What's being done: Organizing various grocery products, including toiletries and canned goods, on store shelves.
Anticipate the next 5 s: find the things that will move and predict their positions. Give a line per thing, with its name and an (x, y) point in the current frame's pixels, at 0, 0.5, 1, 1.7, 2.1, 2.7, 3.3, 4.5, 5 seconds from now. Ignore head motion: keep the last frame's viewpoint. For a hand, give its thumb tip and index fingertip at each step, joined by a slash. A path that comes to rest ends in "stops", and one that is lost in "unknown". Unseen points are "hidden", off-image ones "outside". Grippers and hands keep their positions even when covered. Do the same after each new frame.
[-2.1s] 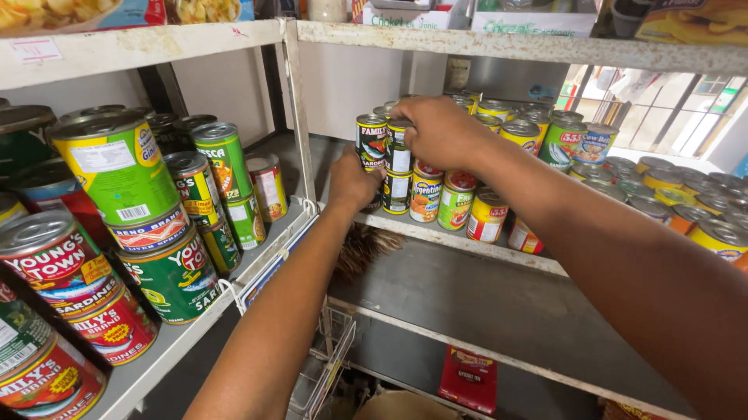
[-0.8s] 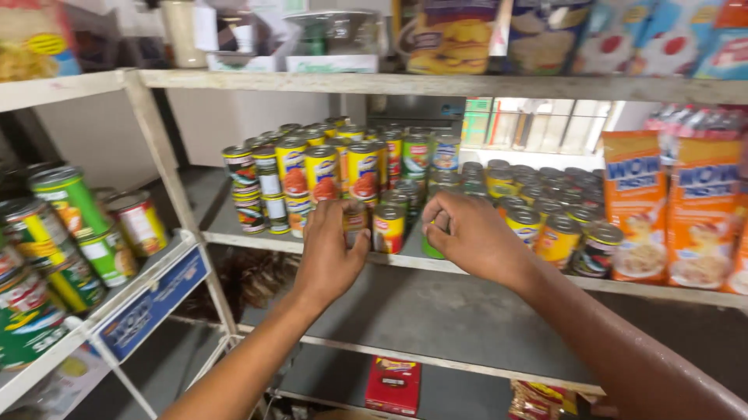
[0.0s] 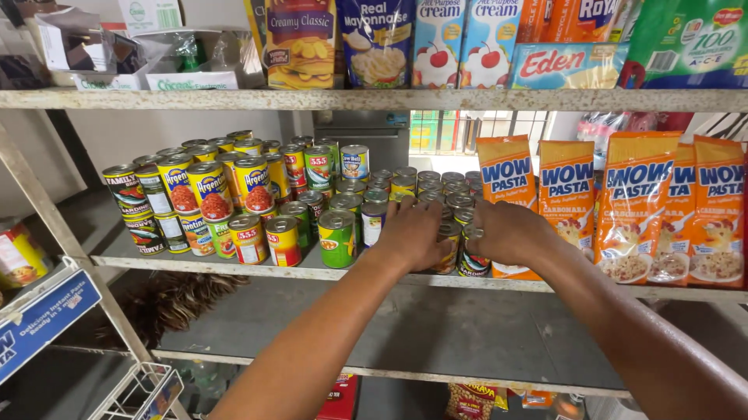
yellow and red corned beef can: (411, 240) (411, 252) (406, 250) (373, 234) (277, 308) hidden hidden hidden hidden
orange-yellow labeled can: (445, 249) (445, 249) (440, 249) (424, 228) (321, 285) outside hidden hidden hidden
left hand: (451, 247)/(436, 207) (444, 250)/(428, 202) (416, 244)/(410, 214) (381, 231)/(369, 193) (289, 295)/(258, 240) unknown
right hand: (471, 247)/(484, 223) (462, 243)/(472, 212) (430, 248)/(450, 216) (410, 229)/(430, 200) (307, 274)/(317, 241) outside unknown

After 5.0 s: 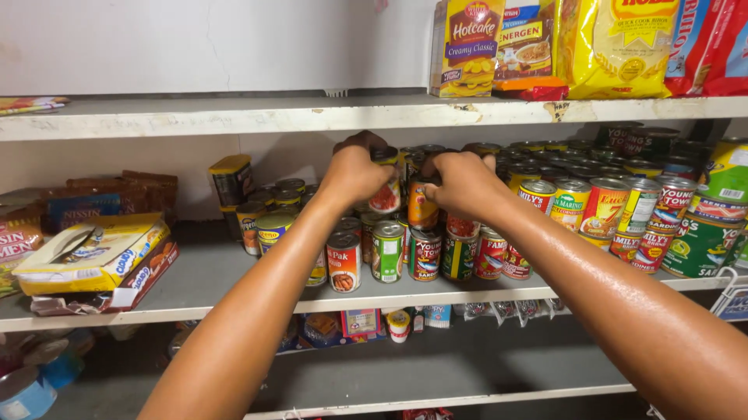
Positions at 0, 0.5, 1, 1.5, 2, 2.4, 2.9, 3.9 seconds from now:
yellow and red corned beef can: (385, 182) (396, 166) (397, 169) (398, 162) (400, 160) hidden hidden hidden
left hand: (397, 167)/(384, 149) (402, 152)/(398, 145) (399, 145)/(395, 147) (405, 141)/(399, 132) (405, 153)/(401, 131) (399, 149)/(389, 141) (455, 193)/(444, 164) unknown
right hand: (427, 189)/(429, 175) (428, 193)/(426, 174) (424, 195)/(424, 176) (429, 190)/(425, 174) (430, 191)/(427, 174) (428, 194)/(425, 174) (496, 215)/(497, 191) unknown

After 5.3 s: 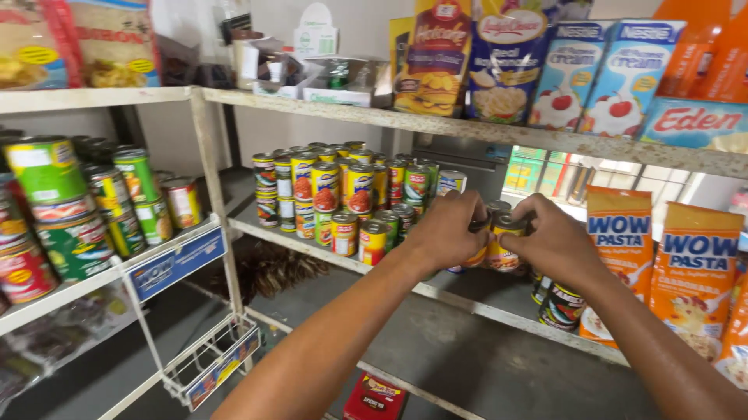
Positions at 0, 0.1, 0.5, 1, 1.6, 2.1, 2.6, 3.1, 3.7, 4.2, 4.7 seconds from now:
orange labeled can: (473, 243) (453, 242) (246, 262) outside hidden hidden hidden hidden outside outside outside
yellow labeled can: (505, 244) (484, 239) (310, 241) outside hidden hidden outside outside outside hidden hidden
left hand: (486, 236)/(477, 217) (465, 233)/(456, 212) (268, 244)/(244, 215) outside unknown
right hand: (502, 243)/(517, 222) (485, 237)/(498, 217) (314, 238)/(324, 215) outside unknown

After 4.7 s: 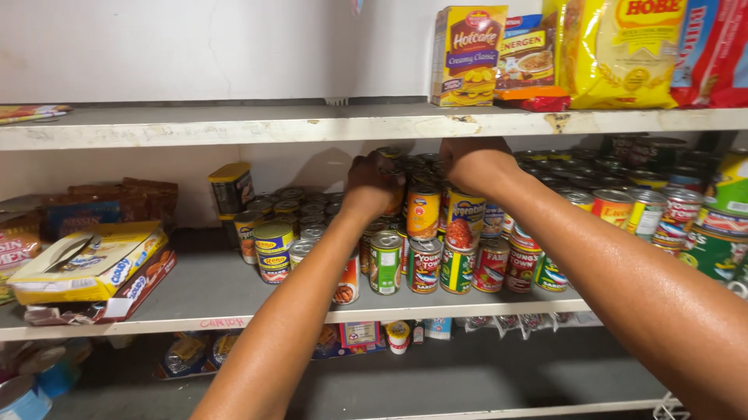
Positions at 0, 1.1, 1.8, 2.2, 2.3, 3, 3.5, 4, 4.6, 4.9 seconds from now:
orange labeled can: (393, 189) hidden hidden hidden hidden hidden hidden (468, 216) hidden hidden
black Family's sardines can: hidden hidden hidden hidden hidden hidden hidden outside (516, 284) (394, 237)
black Family's sardines can: hidden hidden hidden hidden hidden hidden hidden outside (551, 287) (435, 236)
left hand: (403, 178)/(388, 166) outside unknown
right hand: (450, 163)/(448, 162) outside unknown

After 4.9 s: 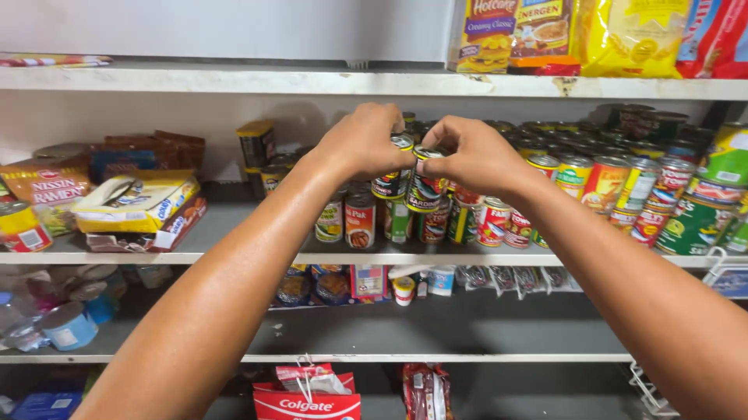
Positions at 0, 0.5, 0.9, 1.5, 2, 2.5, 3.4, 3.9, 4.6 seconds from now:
black Family's sardines can: (393, 168) (376, 157) (386, 163) (396, 168) stops
black Family's sardines can: (429, 178) (403, 157) (408, 159) (413, 141) (427, 132) (436, 130) hidden hidden hidden
left hand: (411, 162)/(394, 131) (387, 146)/(372, 120) (394, 152)/(386, 132) (402, 157)/(397, 137) (405, 162)/(400, 139) (404, 155)/(392, 135) (552, 152)/(549, 146) outside unknown
right hand: (424, 169)/(428, 151) (393, 147)/(397, 130) (401, 155)/(403, 142) (412, 144)/(405, 134) (427, 129)/(421, 125) (433, 130)/(431, 126) (571, 157)/(578, 146) outside unknown

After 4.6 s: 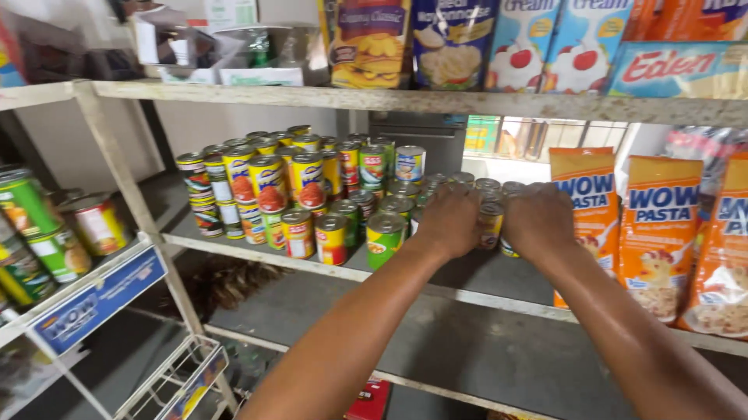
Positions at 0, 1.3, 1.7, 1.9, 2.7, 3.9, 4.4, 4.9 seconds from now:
yellow can with food picture: (489, 224) (455, 213) (273, 242) (114, 299) hidden hidden hidden hidden
dark green and yellow can: (512, 233) (484, 215) (288, 254) (56, 357) hidden hidden hidden hidden
left hand: (479, 224)/(478, 202) (464, 200)/(458, 182) (292, 220)/(273, 195) (133, 266)/(106, 233) unknown
right hand: (514, 216)/(520, 213) (479, 207)/(487, 196) (311, 218)/(320, 194) (172, 256)/(176, 224) unknown

